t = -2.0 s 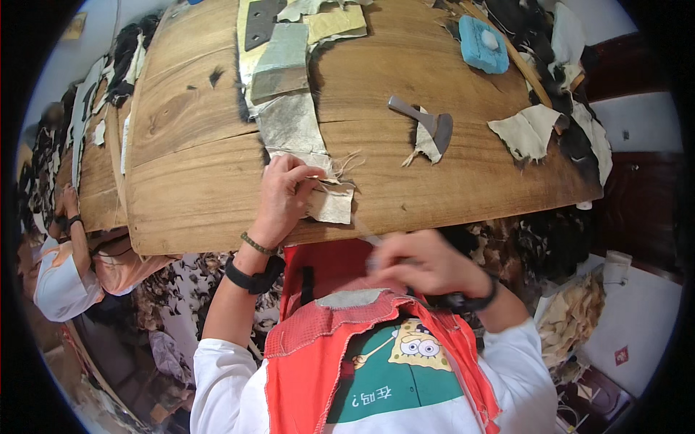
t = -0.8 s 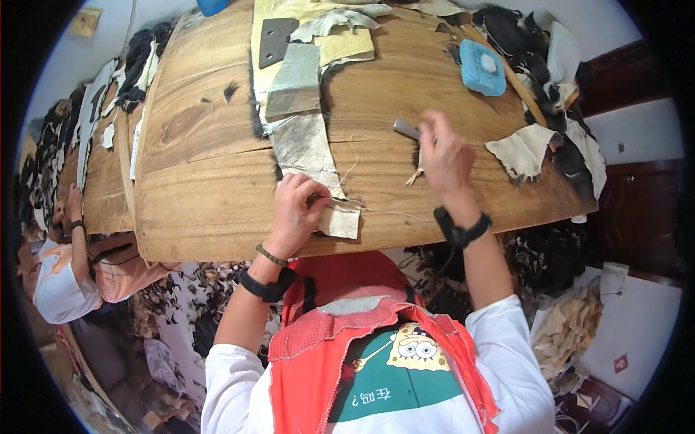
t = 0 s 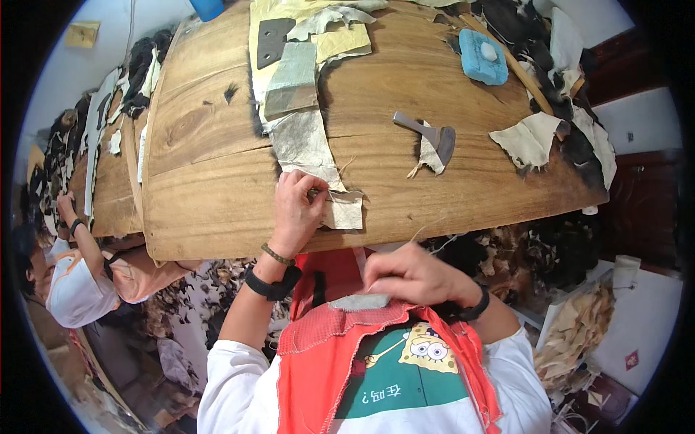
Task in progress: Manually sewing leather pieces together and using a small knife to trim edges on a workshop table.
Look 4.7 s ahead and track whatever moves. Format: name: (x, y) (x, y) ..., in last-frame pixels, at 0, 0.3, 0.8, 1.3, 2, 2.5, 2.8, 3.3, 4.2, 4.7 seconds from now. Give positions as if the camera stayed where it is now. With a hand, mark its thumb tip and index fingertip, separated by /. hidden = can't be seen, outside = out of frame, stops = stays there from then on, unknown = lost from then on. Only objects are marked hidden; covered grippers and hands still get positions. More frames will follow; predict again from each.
needle with white thread: (361, 271) (345, 286) (349, 226) (342, 203) (345, 224) (390, 240) (488, 146) hidden hidden hidden
yellow pattern template: (292, 72) (292, 72) (292, 72) (292, 72) (292, 72) (292, 72) (292, 72) (292, 72) (288, 90) (290, 104)
long fur-backed leather panel: (301, 139) (301, 138) (301, 138) (303, 138) (302, 137) (301, 139) (303, 139) (288, 160) stops
left hand: (322, 193)/(322, 188) (323, 195)/(322, 191) (328, 186)/(321, 187) (326, 193)/(320, 189) (328, 192)/(325, 190) (322, 198)/(324, 204) (318, 201)/(320, 204) (321, 238)/(318, 219) (334, 229)/(311, 203) (320, 200)/(294, 189)
right hand: (378, 289)/(377, 287) (359, 325)/(364, 318) (353, 245)/(358, 242) (349, 213)/(353, 212) (355, 239)/(357, 237) (402, 248)/(421, 250) (498, 117)/(503, 113) (498, 53)/(498, 50) (313, 127)/(309, 121) (433, 137)/(425, 111)

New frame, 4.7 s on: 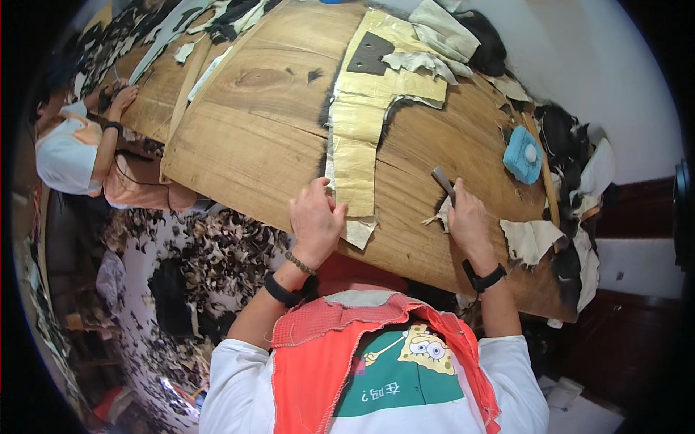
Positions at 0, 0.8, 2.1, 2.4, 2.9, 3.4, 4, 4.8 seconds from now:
small curved-blade metal knife: (450, 191) (413, 179) (363, 250) (352, 241) (342, 208) (349, 216) (358, 269) (340, 198)
long fur-backed leather panel: (329, 157) (329, 157) (329, 157) (329, 157) (366, 179) (370, 192) (325, 172) (325, 172)
small cream leather patch: (358, 231) (358, 231) (343, 226) (341, 225) (359, 234) (361, 236) (351, 226) (350, 231)
left hand: (342, 204)/(326, 183) (323, 209)/(317, 184) (300, 239)/(303, 203) (359, 277)/(357, 269) (361, 213)/(359, 213) (366, 214)/(361, 213) (366, 264)/(360, 256) (329, 229)/(320, 228)
right hand: (455, 201)/(460, 177) (416, 165)/(395, 154) (351, 240)/(351, 247) (361, 227)/(368, 236) (370, 221)/(377, 220) (372, 222)/(377, 221) (357, 285)/(378, 245) (333, 214)/(324, 210)

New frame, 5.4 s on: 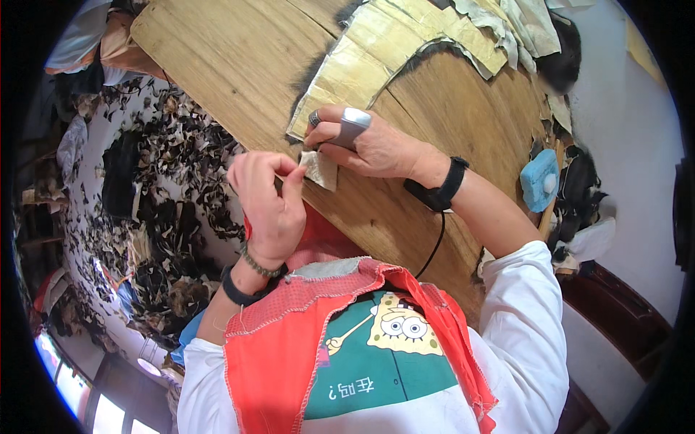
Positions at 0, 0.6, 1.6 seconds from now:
small curved-blade metal knife: (344, 132) (489, 130) hidden
yellow pattern template: (376, 43) (376, 43) (402, 38)
long fur-backed leather panel: (307, 87) (307, 87) (396, 63)
left hand: (292, 168)/(285, 171) (285, 107)/(268, 97) (322, 104)/(300, 98)
right hand: (323, 153)/(313, 145) (479, 132)/(482, 127) (488, 59)/(480, 59)

